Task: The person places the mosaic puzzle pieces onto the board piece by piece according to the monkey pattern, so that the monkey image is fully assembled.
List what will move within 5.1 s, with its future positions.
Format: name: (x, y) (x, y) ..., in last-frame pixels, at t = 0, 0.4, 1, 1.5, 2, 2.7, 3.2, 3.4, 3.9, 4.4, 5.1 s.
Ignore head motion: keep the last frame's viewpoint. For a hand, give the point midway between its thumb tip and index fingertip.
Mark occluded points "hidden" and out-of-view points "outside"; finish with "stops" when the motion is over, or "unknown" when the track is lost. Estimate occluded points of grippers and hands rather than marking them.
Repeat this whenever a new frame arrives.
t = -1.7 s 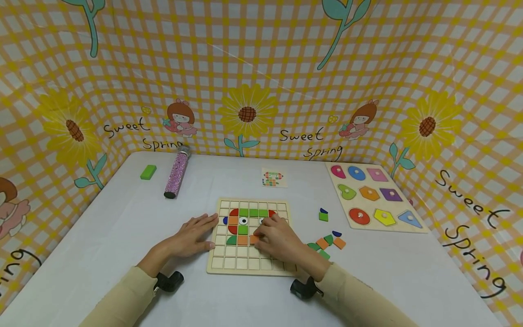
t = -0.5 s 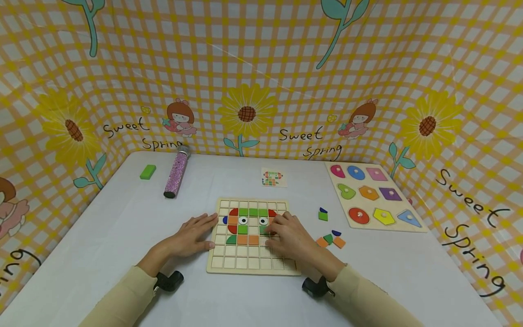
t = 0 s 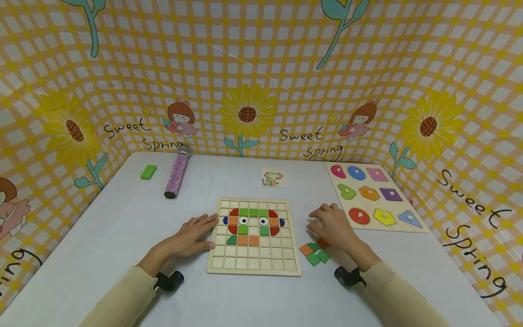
light green square tile: (323, 217) (323, 217) (322, 218) (312, 216) (280, 229) (239, 246) (232, 250) stops
right hand: (321, 222) (337, 218) (338, 217) (328, 218) (296, 229) (258, 245) (250, 248) (248, 249) (251, 248) (286, 242) (314, 251)

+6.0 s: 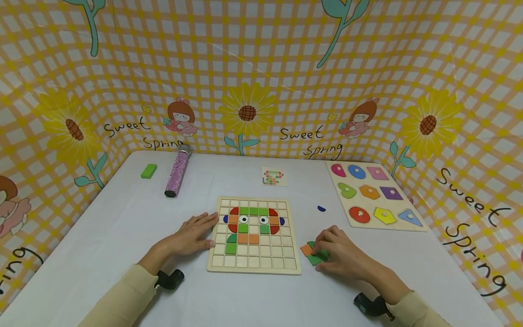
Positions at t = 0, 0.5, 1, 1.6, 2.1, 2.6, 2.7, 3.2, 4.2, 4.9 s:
green square tile: (315, 259) (317, 263) (301, 256) (252, 250) (244, 248) stops
right hand: (326, 261) (327, 263) (313, 256) (264, 250) (256, 248) (255, 248) (255, 248) (255, 250) (286, 246) (318, 249)

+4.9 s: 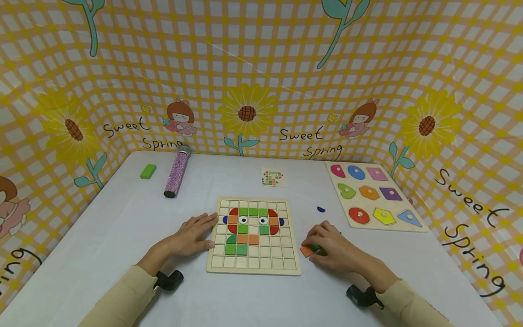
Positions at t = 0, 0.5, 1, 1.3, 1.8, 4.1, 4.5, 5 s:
orange square tile: (306, 251) (306, 251) (285, 251) (270, 252) (255, 250) stops
green quarter-circle tile: (315, 248) (315, 248) (315, 248) (315, 248) (315, 248) (312, 246) (312, 247) (296, 246)
right hand: (318, 250) (318, 250) (298, 249) (284, 251) (269, 249) (323, 245) (323, 246) (307, 245)

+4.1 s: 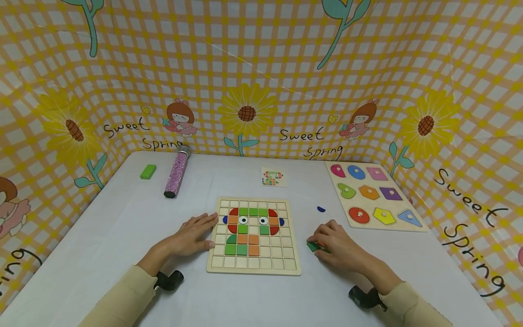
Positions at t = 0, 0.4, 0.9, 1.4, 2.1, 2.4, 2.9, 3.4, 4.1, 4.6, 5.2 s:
green quarter-circle tile: (312, 246) (312, 246) (296, 246) (272, 249) (265, 250) stops
orange square tile: (339, 241) (339, 241) (339, 241) (339, 241) (339, 241) (339, 241) (339, 241) (339, 241) (339, 242) (329, 239) (267, 248)
right hand: (323, 245) (323, 245) (307, 245) (283, 248) (276, 250) (276, 250) (301, 242) (343, 240) (352, 243) (341, 241) (282, 247)

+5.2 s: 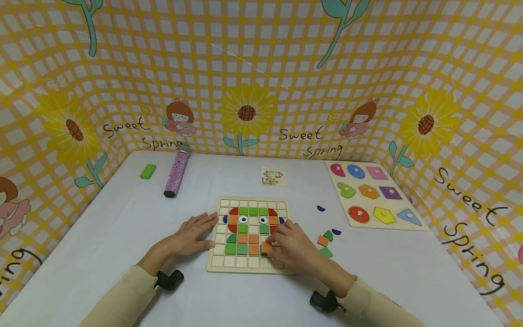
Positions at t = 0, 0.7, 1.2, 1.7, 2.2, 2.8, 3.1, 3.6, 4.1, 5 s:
orange square tile: (266, 247) (231, 259) stops
green square tile: (326, 253) (326, 253) (326, 253) (326, 253) (326, 253) (326, 253) (326, 254) (326, 255) (290, 251) (242, 259)
right hand: (282, 247) (246, 256) (245, 258) (251, 255) (296, 250) (334, 254) (337, 254) (337, 254) (302, 251) (257, 258)

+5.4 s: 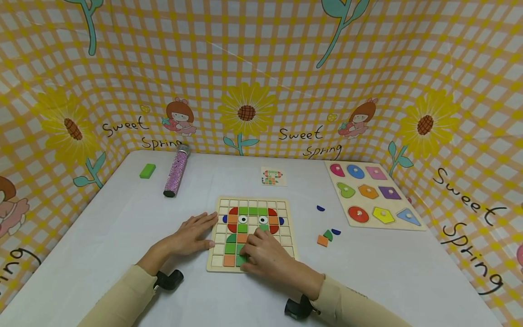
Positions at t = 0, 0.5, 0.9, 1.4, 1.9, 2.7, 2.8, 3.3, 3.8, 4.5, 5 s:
orange square tile: (323, 241) (323, 241) (323, 240) (322, 240) (323, 243) (279, 254) (273, 255) (255, 259) stops
right hand: (256, 259) (277, 248) (314, 240) (333, 240) (334, 243) (291, 253) (285, 254) (269, 258) (267, 259) (308, 242) (334, 240)

